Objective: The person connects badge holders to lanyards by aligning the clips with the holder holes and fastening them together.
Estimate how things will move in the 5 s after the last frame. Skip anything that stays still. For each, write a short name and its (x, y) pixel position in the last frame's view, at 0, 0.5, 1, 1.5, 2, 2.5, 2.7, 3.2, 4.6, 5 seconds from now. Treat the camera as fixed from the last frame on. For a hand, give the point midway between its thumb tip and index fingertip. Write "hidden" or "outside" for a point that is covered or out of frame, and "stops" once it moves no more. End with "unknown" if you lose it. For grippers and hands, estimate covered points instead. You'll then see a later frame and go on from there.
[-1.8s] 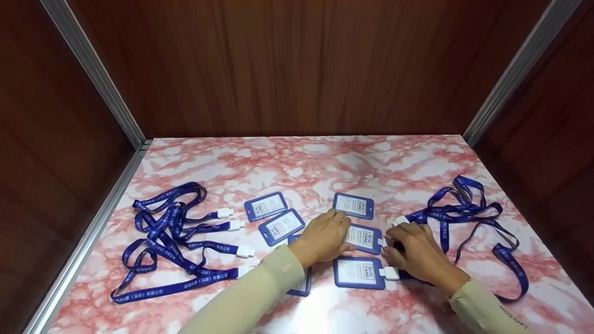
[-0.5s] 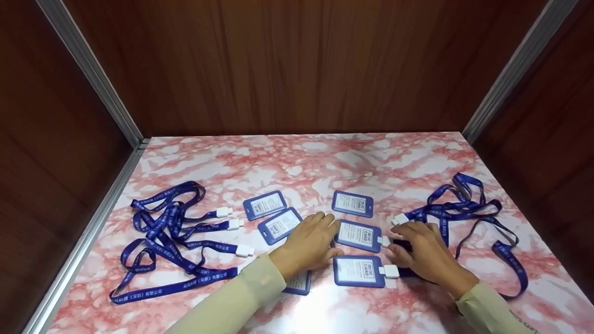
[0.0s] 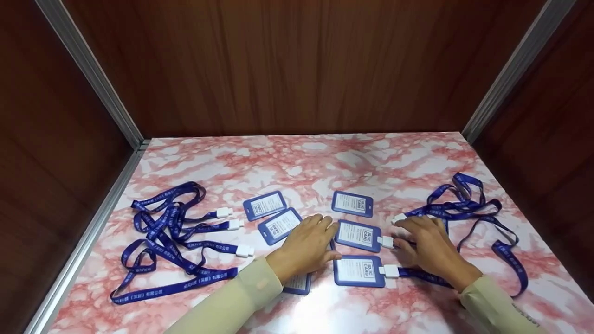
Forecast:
right hand: (399, 230) (401, 225) (404, 220) (405, 215) (405, 212) (402, 217) stops

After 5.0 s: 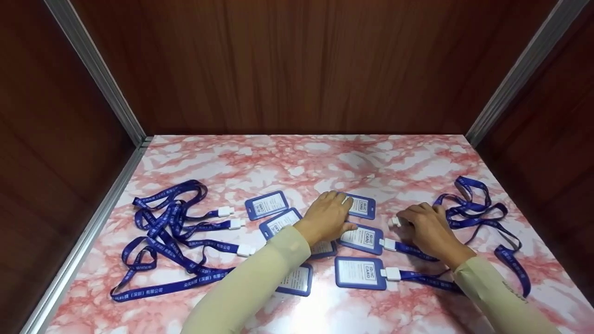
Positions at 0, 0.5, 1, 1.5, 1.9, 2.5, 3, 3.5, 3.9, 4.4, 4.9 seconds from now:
right hand: (402, 221) (402, 221) (401, 220) (400, 222) (401, 220) (397, 219) (397, 216) (399, 215) (397, 215) stops

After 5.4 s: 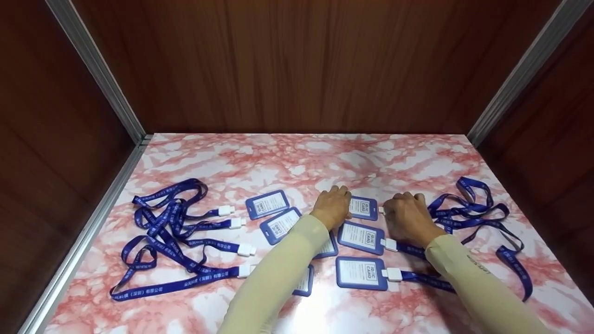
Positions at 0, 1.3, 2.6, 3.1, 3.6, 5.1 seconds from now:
left hand: (354, 204) (354, 205) (354, 205) (354, 202) (352, 193) (328, 210)
right hand: (394, 214) (388, 216) (385, 212) (385, 209) (384, 201) (383, 210)

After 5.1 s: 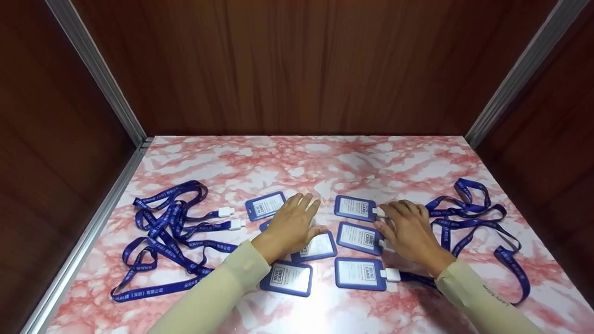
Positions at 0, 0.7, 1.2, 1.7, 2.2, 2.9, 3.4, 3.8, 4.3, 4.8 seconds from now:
left hand: (327, 211) (305, 215) (292, 223) unknown
right hand: (381, 211) (377, 217) (375, 221) (370, 225) (364, 228) (356, 234) (352, 239) (349, 244) (344, 249) (339, 253)

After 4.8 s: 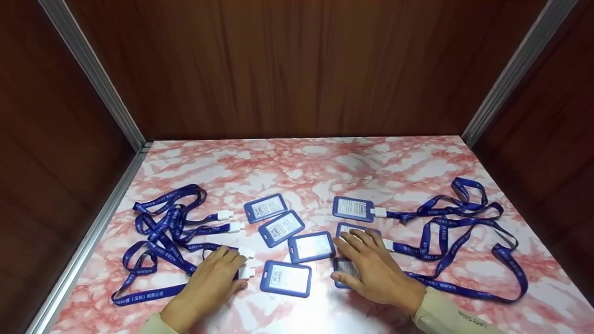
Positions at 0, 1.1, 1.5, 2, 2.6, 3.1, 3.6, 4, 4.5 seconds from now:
right hand: (337, 253) (325, 261) (320, 265) (316, 274) (309, 277) (307, 281) stops

